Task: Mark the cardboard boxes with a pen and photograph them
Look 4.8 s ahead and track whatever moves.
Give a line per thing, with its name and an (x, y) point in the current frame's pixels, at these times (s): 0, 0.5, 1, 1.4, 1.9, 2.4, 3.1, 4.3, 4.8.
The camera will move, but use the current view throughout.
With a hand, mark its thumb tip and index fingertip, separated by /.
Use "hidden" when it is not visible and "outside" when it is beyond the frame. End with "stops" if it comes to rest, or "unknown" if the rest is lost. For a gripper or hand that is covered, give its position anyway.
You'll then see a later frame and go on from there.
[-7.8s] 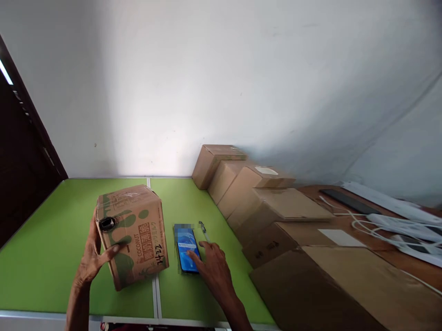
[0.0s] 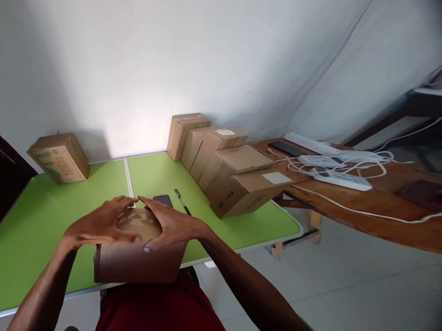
plain taped cardboard box: (140, 246) (120, 222) (131, 229) stops
black and silver pen: (182, 202) (182, 202) (182, 202) (182, 202) (182, 202) (182, 202) (196, 202) (206, 193) (181, 192)
left hand: (135, 236)/(136, 201) (107, 198)/(95, 188) (133, 205)/(118, 197) (132, 205)/(113, 198) (130, 209)/(114, 197) (124, 208)/(121, 196) (125, 203)/(121, 192) (123, 201)/(119, 191) (122, 201)/(119, 190)
right hand: (146, 259)/(134, 198) (130, 239)/(145, 195) (136, 206)/(143, 182) (132, 209)/(140, 182) (132, 207)/(139, 180) (166, 203)/(169, 195) (167, 197)/(163, 198) (176, 187)/(172, 193) (185, 201)/(184, 201)

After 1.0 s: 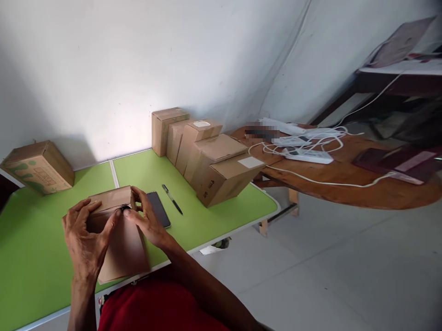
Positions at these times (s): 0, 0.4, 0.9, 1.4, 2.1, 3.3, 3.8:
black and silver pen: (172, 199) (172, 199) (172, 199) (172, 199) (168, 199) (182, 188) (167, 189)
left hand: (116, 210)/(101, 203) (115, 210)/(96, 206) (113, 214)/(97, 204) (107, 214)/(103, 202) (107, 209)/(103, 198) (105, 208)/(102, 198) (104, 207)/(102, 196)
right hand: (120, 211)/(127, 185) (116, 214)/(124, 185) (117, 212)/(122, 184) (153, 202)/(156, 193) (147, 197)/(145, 199) (157, 186)/(155, 192) (173, 197)/(172, 197)

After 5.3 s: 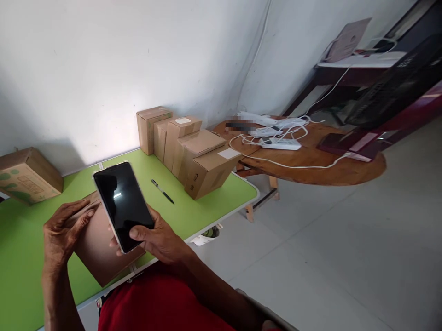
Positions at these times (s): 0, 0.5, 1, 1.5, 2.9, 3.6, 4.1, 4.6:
plain taped cardboard box: (102, 241) (101, 240) (105, 237) (104, 235) (18, 231) (23, 198) (20, 190) (31, 187)
black smartphone: (124, 206) (120, 216) (155, 199) (150, 201) stops
left hand: (93, 211)/(90, 203) (93, 211)/(90, 203) (93, 211)/(89, 202) (93, 211)/(89, 202) outside/(14, 241) (41, 209)/(34, 217) unknown
right hand: (128, 232)/(122, 211) (121, 240)/(113, 217) (148, 198)/(152, 199) (152, 202)/(153, 203) (42, 216)/(48, 223) (34, 209)/(51, 198) (31, 211)/(48, 199) (116, 190)/(116, 188)

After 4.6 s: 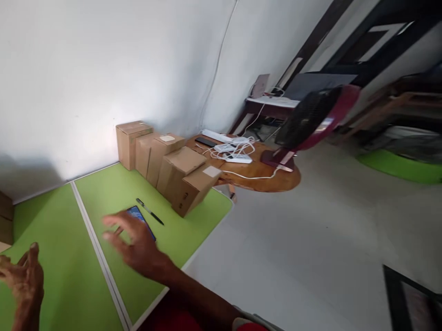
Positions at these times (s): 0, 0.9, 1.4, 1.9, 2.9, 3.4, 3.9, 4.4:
cardboard box with white label and black text: (195, 188) (212, 190) (209, 213) (159, 231) (104, 248) (105, 254) (113, 279) (100, 288)

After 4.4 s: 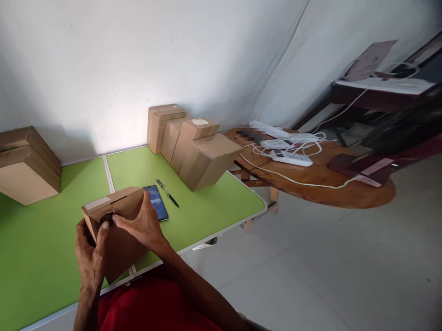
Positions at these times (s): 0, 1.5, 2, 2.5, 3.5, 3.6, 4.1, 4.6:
cardboard box with white label and black text: (117, 232) (120, 231) (128, 232) (126, 232) (120, 231) (117, 230) (117, 230) (104, 216)
black smartphone: (156, 202) (156, 202) (156, 202) (156, 202) (156, 202) (156, 202) (156, 202) (148, 209)
black and silver pen: (168, 193) (185, 185) (135, 217) (142, 215) (180, 180) (177, 184) (173, 191) (175, 199)
left hand: (106, 221)/(94, 220) (110, 236)/(92, 217) (121, 236)/(103, 216) (120, 235)/(101, 216) (109, 230)/(99, 219) (105, 228)/(98, 219) (105, 233)/(100, 220) (93, 222)/(87, 211)
right hand: (110, 217)/(133, 192) (158, 188)/(161, 193) (113, 219)/(110, 216) (119, 221)/(119, 223) (158, 186)/(158, 193) (169, 191)/(171, 196) (167, 202)/(172, 199) (147, 216)/(156, 208)

